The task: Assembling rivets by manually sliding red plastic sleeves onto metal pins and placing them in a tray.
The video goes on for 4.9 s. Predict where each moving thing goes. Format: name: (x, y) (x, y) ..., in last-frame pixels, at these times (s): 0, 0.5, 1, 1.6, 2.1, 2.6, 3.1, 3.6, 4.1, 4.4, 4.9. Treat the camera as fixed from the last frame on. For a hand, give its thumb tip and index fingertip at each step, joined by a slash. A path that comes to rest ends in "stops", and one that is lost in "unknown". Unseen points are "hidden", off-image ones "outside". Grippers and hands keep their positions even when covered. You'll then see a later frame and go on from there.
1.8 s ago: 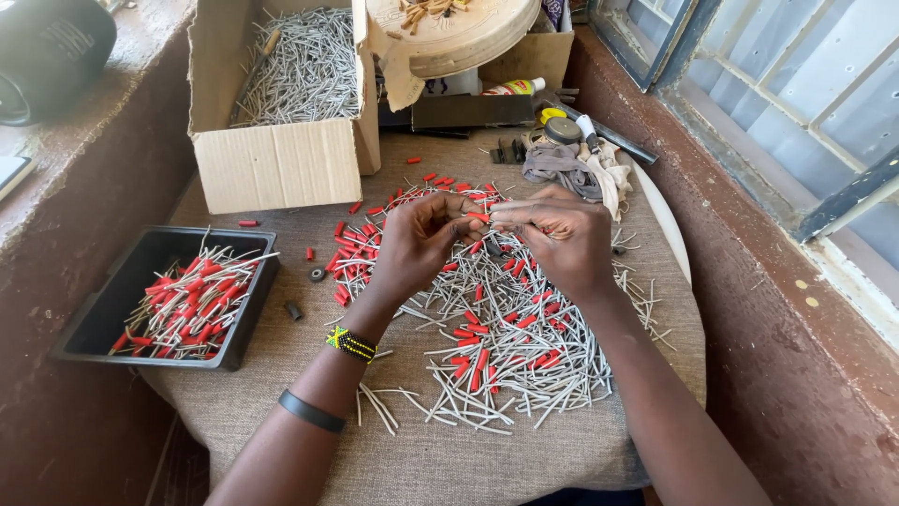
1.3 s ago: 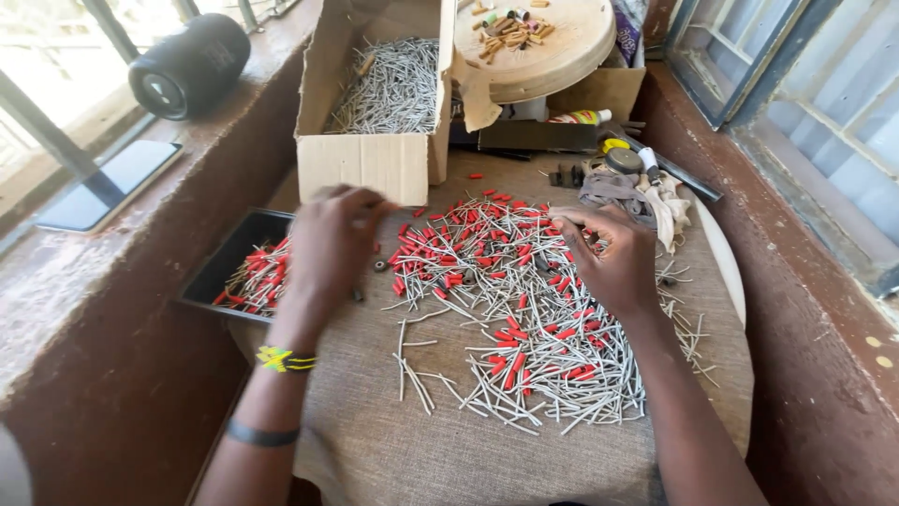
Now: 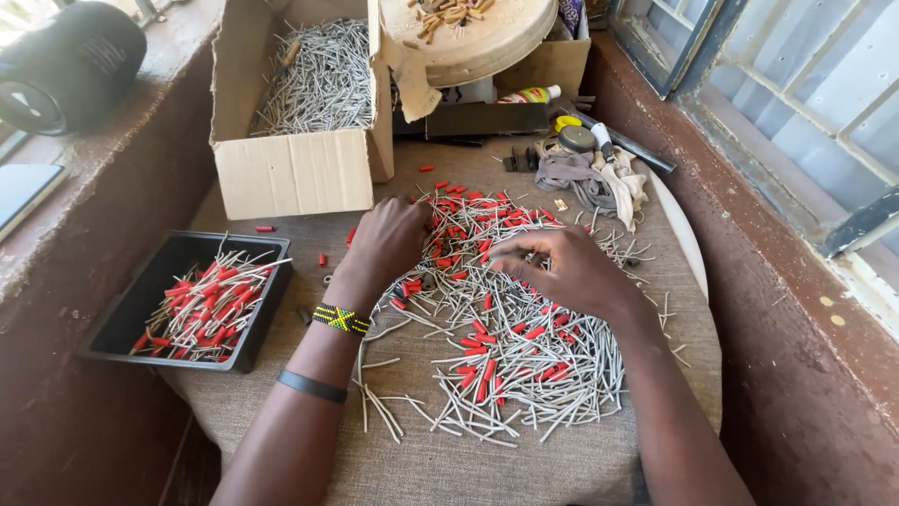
gray metal pin: hidden hidden hidden hidden hidden hidden hidden (698, 296) (638, 286) (537, 202) (487, 205)
left hand: (416, 235)/(421, 231) (430, 233)/(431, 227) (441, 223)/(442, 212) (444, 226)/(445, 219) (445, 230)/(446, 220) (446, 236)/(446, 229) (447, 232)/(449, 224) (448, 233)/(450, 226) (458, 224)/(467, 218) (447, 189)/(453, 180) (444, 182)/(454, 177)
right hand: (494, 258)/(488, 251) (509, 290)/(500, 269) (543, 225)/(542, 219) (579, 332)/(585, 314) (649, 400)/(665, 354) (618, 366)/(617, 344) (627, 312)/(628, 300) (705, 304)/(674, 306) (651, 304)/(653, 316) (544, 221)/(541, 260) (494, 201)/(482, 201)

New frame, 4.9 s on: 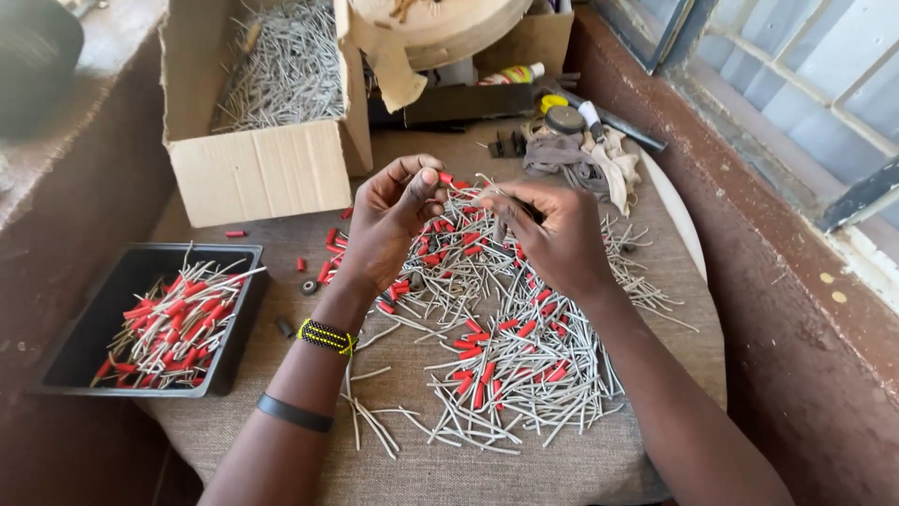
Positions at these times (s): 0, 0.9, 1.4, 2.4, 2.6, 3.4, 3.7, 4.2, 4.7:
red plastic sleeve: (444, 177) (468, 196) (443, 183) (450, 185) (451, 184) (452, 188) (457, 192) (443, 179) (450, 186)
gray metal pin: (480, 198) (481, 202) (474, 192) (473, 198) (468, 197) (466, 204) (469, 201) (463, 196) (456, 192)
left hand: (431, 174)/(441, 168) (461, 192)/(465, 191) (431, 174)/(436, 182) (442, 174)/(446, 170) (439, 174)/(435, 154) (444, 179)/(434, 149) (450, 181)/(444, 154) (433, 173)/(424, 146) (441, 177)/(436, 145)
right hand: (488, 194)/(474, 194) (487, 199)/(470, 210) (509, 193)/(480, 180) (499, 197)/(478, 197) (485, 209)/(467, 223) (481, 210)/(456, 229) (486, 211)/(467, 234) (490, 222)/(470, 227) (484, 223)/(464, 229)

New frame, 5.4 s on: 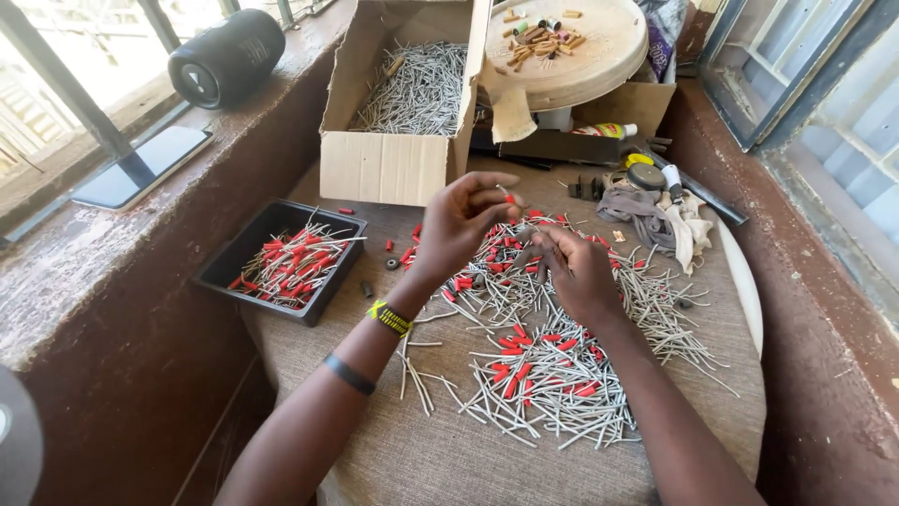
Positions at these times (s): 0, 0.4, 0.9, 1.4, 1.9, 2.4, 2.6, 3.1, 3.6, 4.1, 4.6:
red plastic sleeve: hidden hidden hidden hidden hidden hidden hidden (524, 210) (534, 211) (540, 228) (524, 208)
gray metal pin: hidden hidden hidden hidden hidden hidden hidden (543, 224) (547, 225) (588, 240) (594, 205)
left hand: (518, 209)/(515, 174) (275, 237)/(277, 222) (239, 287)/(253, 284) (505, 243)/(518, 248) (501, 237)/(510, 239) (503, 223)/(507, 216) (507, 218)/(508, 214) (521, 213)/(523, 202) (525, 211)/(528, 205) (534, 228)/(536, 224) (520, 206)/(525, 210)
right hand: (536, 237)/(520, 233) (530, 252)/(517, 249) (623, 205)/(600, 205) (613, 209)/(587, 209) (598, 210)/(581, 199) (542, 267)/(535, 261) (528, 290)/(527, 298) (544, 235)/(544, 222) (554, 227)/(556, 215) (558, 225)/(559, 211) (574, 216)/(582, 200)

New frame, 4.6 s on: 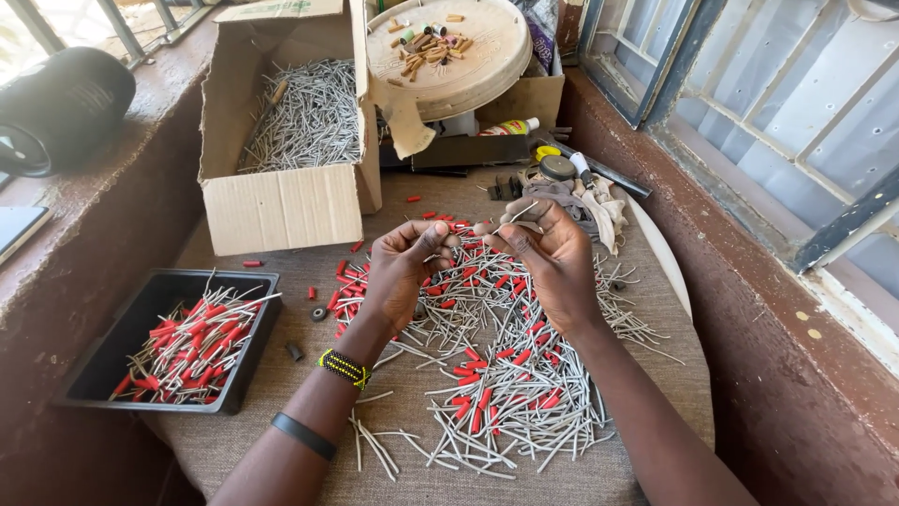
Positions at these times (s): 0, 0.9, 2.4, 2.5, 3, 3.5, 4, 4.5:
red plastic sleeve: (448, 228) (466, 235) (453, 231) (457, 233) (458, 235) (443, 225) (450, 231) (457, 228)
gray metal pin: (518, 215) (497, 240) (433, 226) (436, 228) (440, 231) (425, 220) (467, 232) (475, 231)
left hand: (444, 227)/(450, 229) (463, 239)/(463, 232) (451, 233)/(452, 230) (452, 233)/(453, 232) (455, 237)/(456, 235) (434, 220)/(444, 231) (442, 224)/(448, 241) (449, 225)/(454, 241)
right hand: (501, 230)/(505, 211) (484, 246)/(495, 237) (476, 297)/(473, 291) (485, 302)/(476, 295) (481, 322)/(484, 312) (494, 299)/(499, 303) (491, 240)/(485, 231) (485, 247)/(479, 237)

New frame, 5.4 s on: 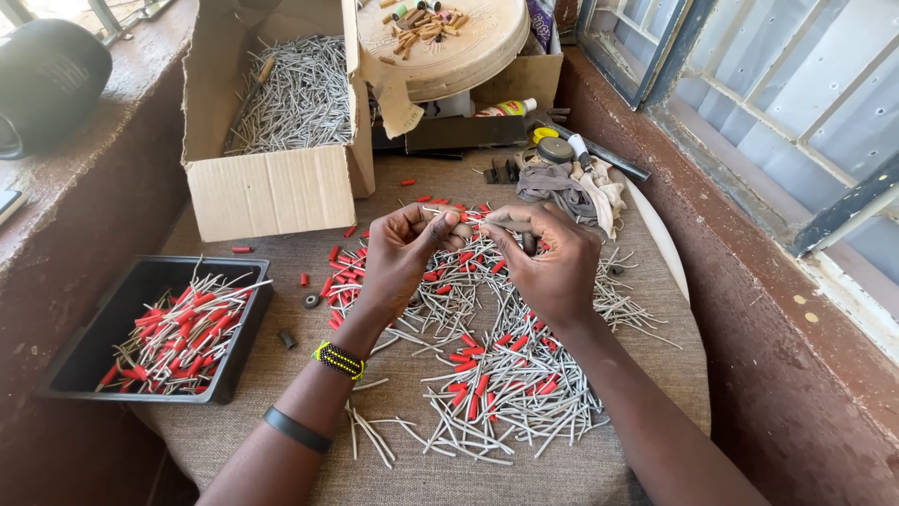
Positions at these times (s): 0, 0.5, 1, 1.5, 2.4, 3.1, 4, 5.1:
red plastic sleeve: (462, 216) (462, 217) (156, 255) hidden hidden hidden hidden hidden
gray metal pin: (471, 219) (454, 216) (160, 250) hidden hidden hidden hidden hidden
left hand: (456, 214)/(460, 219) (456, 215)/(458, 208) (163, 257)/(153, 242) (91, 361)/(98, 343) (410, 263)/(438, 273) (424, 278)/(427, 273) (413, 243)/(412, 239) (421, 256)/(409, 254)
right hand: (487, 222)/(490, 215) (477, 225)/(486, 210) (476, 239)/(473, 228) (471, 257)/(460, 245) (475, 266)/(462, 254) (473, 304)/(467, 294) (516, 249)/(501, 236) (478, 270)/(470, 252)

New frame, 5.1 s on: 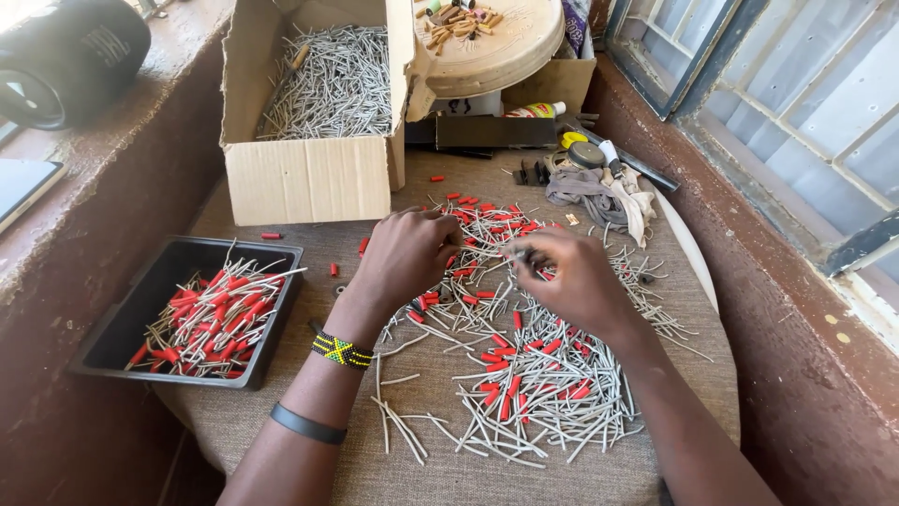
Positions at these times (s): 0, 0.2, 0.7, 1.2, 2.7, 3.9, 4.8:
gray metal pin: (499, 257) (498, 247) (553, 198) (532, 223) (516, 246) (537, 207) (520, 233)
left hand: (457, 254)/(446, 250) (459, 244)/(450, 245) (432, 241)/(434, 239) (492, 291)/(492, 289) (496, 244)/(500, 234) (493, 237)/(488, 219) (497, 239)/(490, 223)
right hand: (518, 271)/(510, 252) (525, 256)/(514, 238) (552, 219)/(534, 210) (531, 235)/(525, 226) (526, 250)/(522, 243) (551, 227)/(550, 219) (537, 238)/(531, 225)

